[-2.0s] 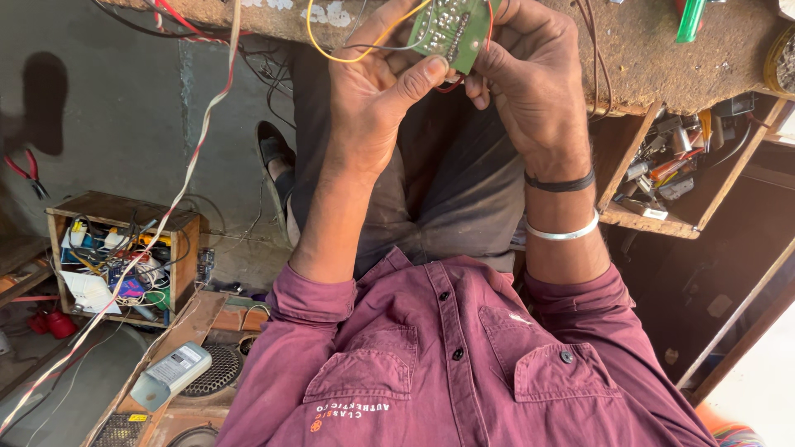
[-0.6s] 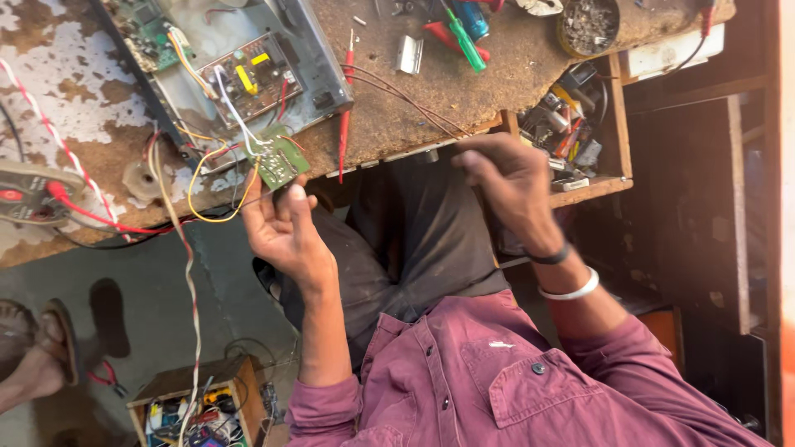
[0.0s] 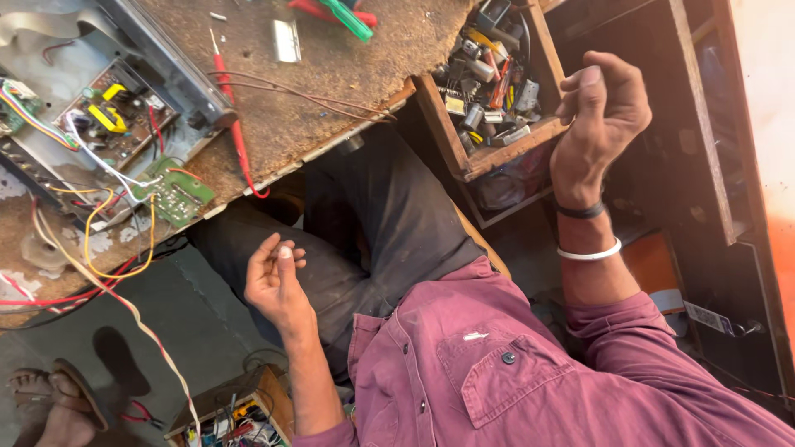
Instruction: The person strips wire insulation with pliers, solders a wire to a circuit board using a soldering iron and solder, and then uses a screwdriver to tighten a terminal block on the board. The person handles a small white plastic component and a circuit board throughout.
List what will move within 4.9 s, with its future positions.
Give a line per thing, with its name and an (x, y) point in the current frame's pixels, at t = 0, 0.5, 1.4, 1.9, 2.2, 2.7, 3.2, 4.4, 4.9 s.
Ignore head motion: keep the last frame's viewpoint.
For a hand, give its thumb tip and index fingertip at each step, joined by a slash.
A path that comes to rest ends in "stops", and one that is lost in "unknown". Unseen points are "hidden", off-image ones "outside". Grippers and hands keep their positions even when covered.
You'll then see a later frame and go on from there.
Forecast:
small off-white plastic component: hidden hidden hidden (205, 283) (336, 309) (303, 328) (256, 344) (214, 388) (227, 365)
left hand: (286, 248)/(277, 235) (280, 244)/(281, 233) (47, 212)/outside (197, 293)/(214, 282) (324, 287)/(331, 276) (314, 306)/(312, 303) (259, 339)/(264, 334) (214, 370)/(229, 364) (233, 347)/(238, 342)
right hand: (590, 70)/(586, 61) (486, 117)/(482, 114) (517, 88)/(513, 91) (420, 205)/(411, 196) (328, 316)/(317, 305) (332, 318)/(322, 312) (409, 221)/(401, 216) outside unknown

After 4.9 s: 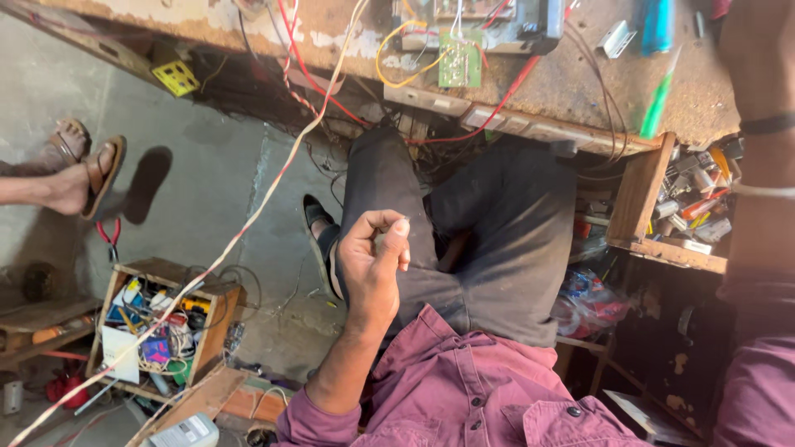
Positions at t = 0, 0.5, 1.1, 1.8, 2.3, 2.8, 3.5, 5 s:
small red-handled wire cutter: hidden (604, 219) (509, 233) (483, 241) (484, 244) (489, 249) (679, 201) (679, 201)
round yellow tin of flux: outside outside outside outside outside outside outside (769, 112)
small off-white plastic component: (383, 236) (410, 226) (429, 234) (434, 239) (437, 240) (440, 245) (486, 238) (407, 229)
left hand: (402, 225)/(402, 226) (429, 218)/(430, 221) (452, 219)/(452, 221) (462, 224)/(459, 224) (467, 224)/(462, 222) (468, 230)/(466, 226) (509, 234)/(505, 222) (417, 203)/(419, 205)

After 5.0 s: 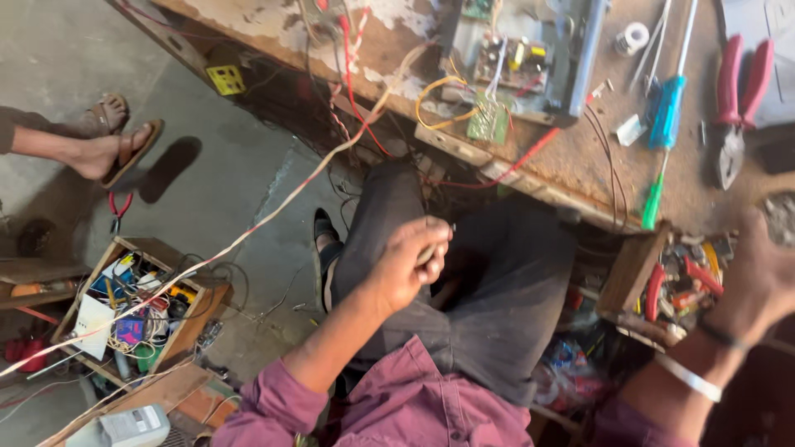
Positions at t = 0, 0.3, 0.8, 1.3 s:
round yellow tin of flux: (779, 219) (562, 235) (506, 236) (514, 251)
small off-white plastic component: (427, 252) (447, 241) (471, 228) (519, 237)
left hand: (442, 230)/(443, 232) (470, 232)/(465, 234) (497, 216)/(486, 213) (546, 224)/(538, 222)
right hand: (742, 217)/(771, 213) (542, 259)/(642, 219) (477, 255)/(581, 225) (493, 279)/(590, 254)

